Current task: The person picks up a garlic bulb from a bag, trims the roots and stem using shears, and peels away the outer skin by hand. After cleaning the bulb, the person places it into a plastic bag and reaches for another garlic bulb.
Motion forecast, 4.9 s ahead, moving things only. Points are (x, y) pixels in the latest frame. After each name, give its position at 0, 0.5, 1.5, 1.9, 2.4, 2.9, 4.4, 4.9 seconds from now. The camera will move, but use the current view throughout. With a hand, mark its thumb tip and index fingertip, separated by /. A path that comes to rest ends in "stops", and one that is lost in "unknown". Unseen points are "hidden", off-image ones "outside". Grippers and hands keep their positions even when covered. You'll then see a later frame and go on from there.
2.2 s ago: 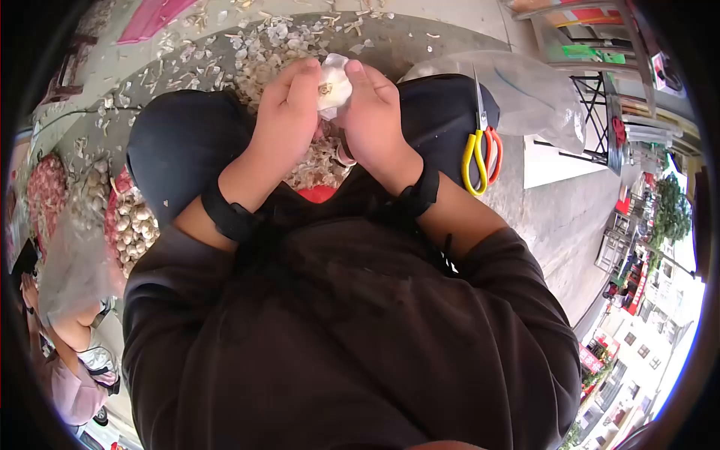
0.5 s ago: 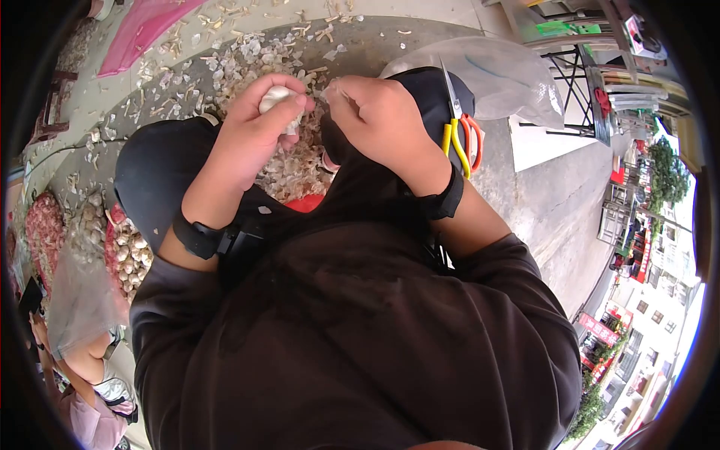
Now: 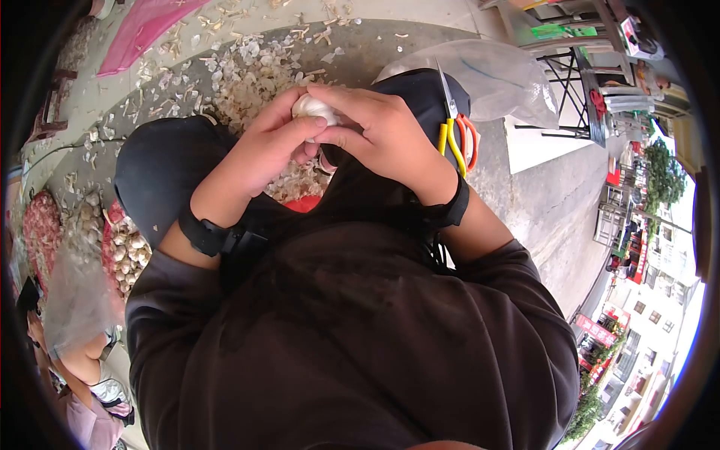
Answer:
white garlic bulb: (314, 111) (304, 122) (559, 86) (536, 100) hidden hidden hidden hidden
yellow and orange shears: (454, 123) (454, 123) (454, 123) (454, 123) (454, 123) (454, 123) (463, 138) (393, 144)
left hand: (323, 114)/(329, 104) (319, 115)/(324, 100) (295, 143)/(289, 114) (300, 145)/(291, 119) (65, 150)/(60, 143) (194, 280)/(191, 281) (187, 252)/(182, 257) (134, 121)/(95, 84)
right hand: (324, 134)/(312, 85) (325, 118)/(313, 104) (542, 74)/(545, 62) (535, 97)/(531, 85) (534, 84)/(525, 78) (552, 89)/(545, 78) (448, 147)/(452, 150) (371, 170)/(390, 115)

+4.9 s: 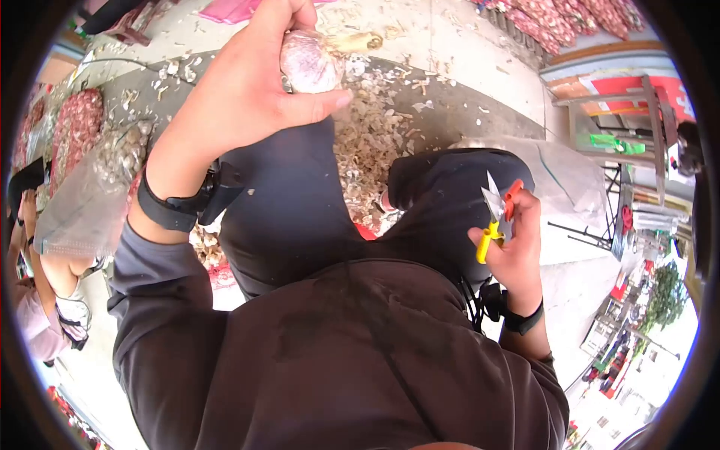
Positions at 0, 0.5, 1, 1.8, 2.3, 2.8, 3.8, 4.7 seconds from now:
purple-streaked garlic bulb: (311, 63) (448, 142) (435, 140) (433, 139) (421, 141) (441, 140) (428, 134) (426, 141)
yellow and orange shears: (497, 218) (474, 205) (471, 174) (522, 207) stops
left hand: (331, 91)/(322, 25) (462, 176)/(457, 127) (443, 167)/(446, 128) (447, 157)/(446, 128) (417, 103)/(424, 114) (440, 118)/(436, 139) (418, 106)/(422, 102) (419, 111)/(428, 127)
right hand: (474, 231)/(508, 199) (458, 232)/(494, 194) (461, 181)/(466, 192) (516, 214)/(533, 194) (407, 163)/(435, 136) (443, 132)/(432, 128) (426, 138)/(434, 111) (448, 123)/(426, 116)

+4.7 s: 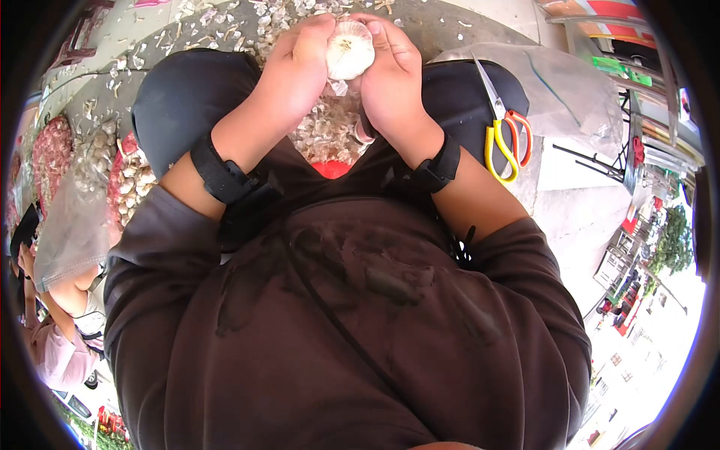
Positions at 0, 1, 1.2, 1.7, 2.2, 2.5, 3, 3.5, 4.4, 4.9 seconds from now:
purple-streaked garlic bulb: (348, 51) (326, 45) (316, 40) (313, 48) (318, 51) (340, 58) (643, 131) hidden hidden hidden
left hand: (324, 17)/(350, 35) (296, 8)/(320, 17) (306, 8)/(335, 24) (322, 69)/(325, 18) (326, 30)/(337, 21) (334, 12)/(364, 32) (333, 41)/(334, 49) (217, 1)/outside (188, 218)/(172, 214) (189, 211)/(178, 207)
right hand: (371, 22)/(340, 21) (309, 84)/(340, 9) (328, 73)/(326, 26) (322, 59)/(318, 27) (341, 66)/(335, 37) (329, 85)/(332, 29) (646, 116)/(648, 106) (619, 102)/(569, 93) (510, 108)/(520, 79) (554, 123)/(588, 107)

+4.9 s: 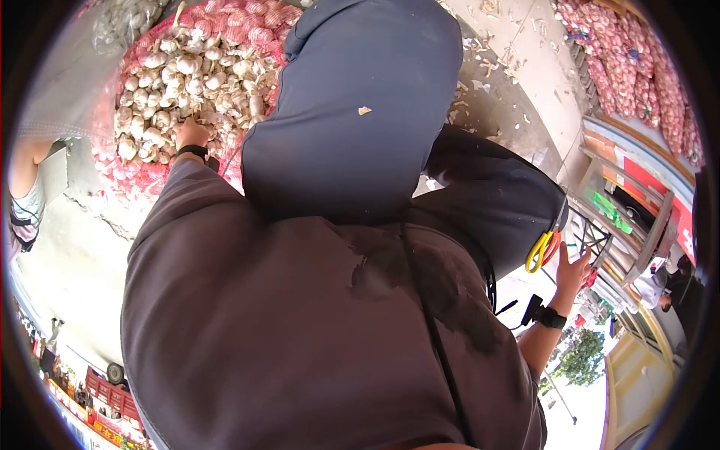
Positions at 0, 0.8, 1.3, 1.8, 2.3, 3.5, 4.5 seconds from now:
large garlic bulb with roots: hidden hidden outside outside (568, 148) (529, 127) (528, 176)
yellow and orange shears: (549, 241) (549, 241) (551, 239) (547, 235) (544, 240) (507, 199) (523, 216)
left hand: (202, 130)/(190, 119) (209, 92)/(192, 95) outside (404, 9)/outside (559, 188)/(586, 98) (541, 132)/(542, 100) (541, 189)/(545, 160)
right hand: (564, 246)/(589, 247) (616, 293)/(629, 303) (550, 255)/(557, 241) (536, 265)/(551, 253) (527, 266)/(556, 242) (488, 245)/(532, 193) (496, 255)/(546, 197)

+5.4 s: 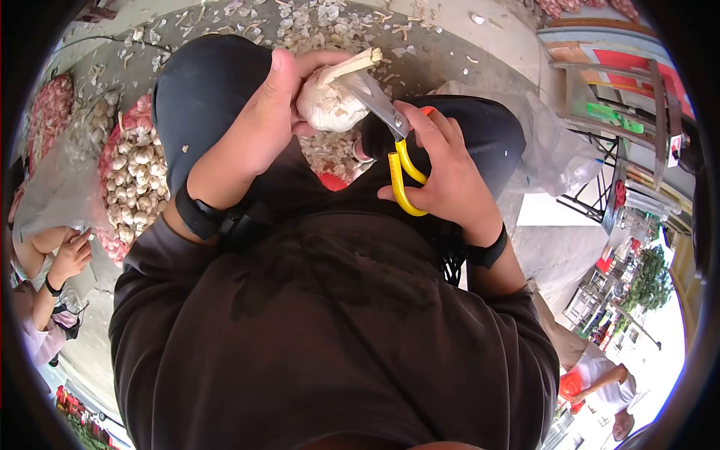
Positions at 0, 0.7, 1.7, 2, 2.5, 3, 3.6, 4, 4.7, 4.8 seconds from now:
large garlic bulb with roots: (332, 99) (331, 101) (326, 90) (333, 98) (358, 99) (369, 85) (347, 88) (366, 92) (351, 88) (342, 92)
yellow and orange shears: (403, 137) (394, 138) (480, 108) (511, 144) (502, 149) (508, 153) stops
left hand: (281, 54)/(351, 65) (348, 134)/(355, 80) (348, 116)/(351, 72) (342, 90)/(353, 70) (350, 99)/(370, 62) (359, 77)/(362, 61) (365, 107)/(347, 58) (365, 79)/(363, 90) (359, 66)/(364, 66) (342, 61)/(353, 61)
right hand: (389, 191)/(400, 106) (377, 183)/(392, 104) (452, 113)/(479, 86) (507, 157)/(522, 131) (498, 137)/(509, 121) (370, 84)/(367, 68) (383, 75)/(363, 67) (384, 78)/(367, 68) (375, 71)/(353, 64) (368, 71)/(352, 58)

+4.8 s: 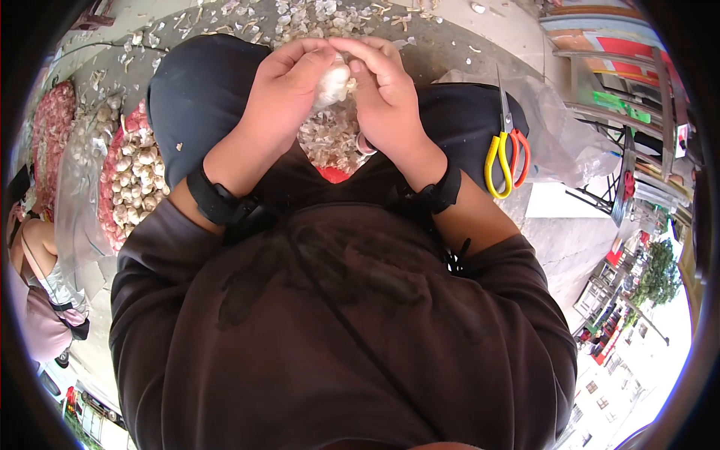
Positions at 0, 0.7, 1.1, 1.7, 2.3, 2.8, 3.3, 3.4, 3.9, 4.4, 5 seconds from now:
large garlic bulb with roots: (331, 81) (327, 83) (327, 92) (350, 96) (354, 98) (317, 80) (327, 93) (326, 92) (317, 82) (331, 66) (338, 63)
yellow and orange shears: (506, 136) (506, 136) (506, 136) (506, 136) (506, 136) (506, 136) (506, 136) (506, 136) (506, 136) (504, 134) (455, 138)
left hand: (328, 50)/(341, 50) (305, 30)/(318, 39) (306, 27)/(319, 32) (380, 85)/(365, 69) (384, 98)/(370, 81) (307, 60)/(322, 49) (306, 30)/(346, 59) (306, 33)/(343, 63) (305, 38)/(327, 48) (326, 56)/(347, 37) (295, 33)/(361, 38)
right hand: (355, 59)/(339, 47) (344, 55)/(319, 57) (330, 64)/(318, 54) (359, 45)/(342, 47) (393, 40)/(378, 43) (323, 95)/(319, 48) (335, 84)/(335, 59) (334, 83)/(333, 69) (370, 53)/(364, 43) (514, 142)/(528, 117) (434, 165)/(460, 127)

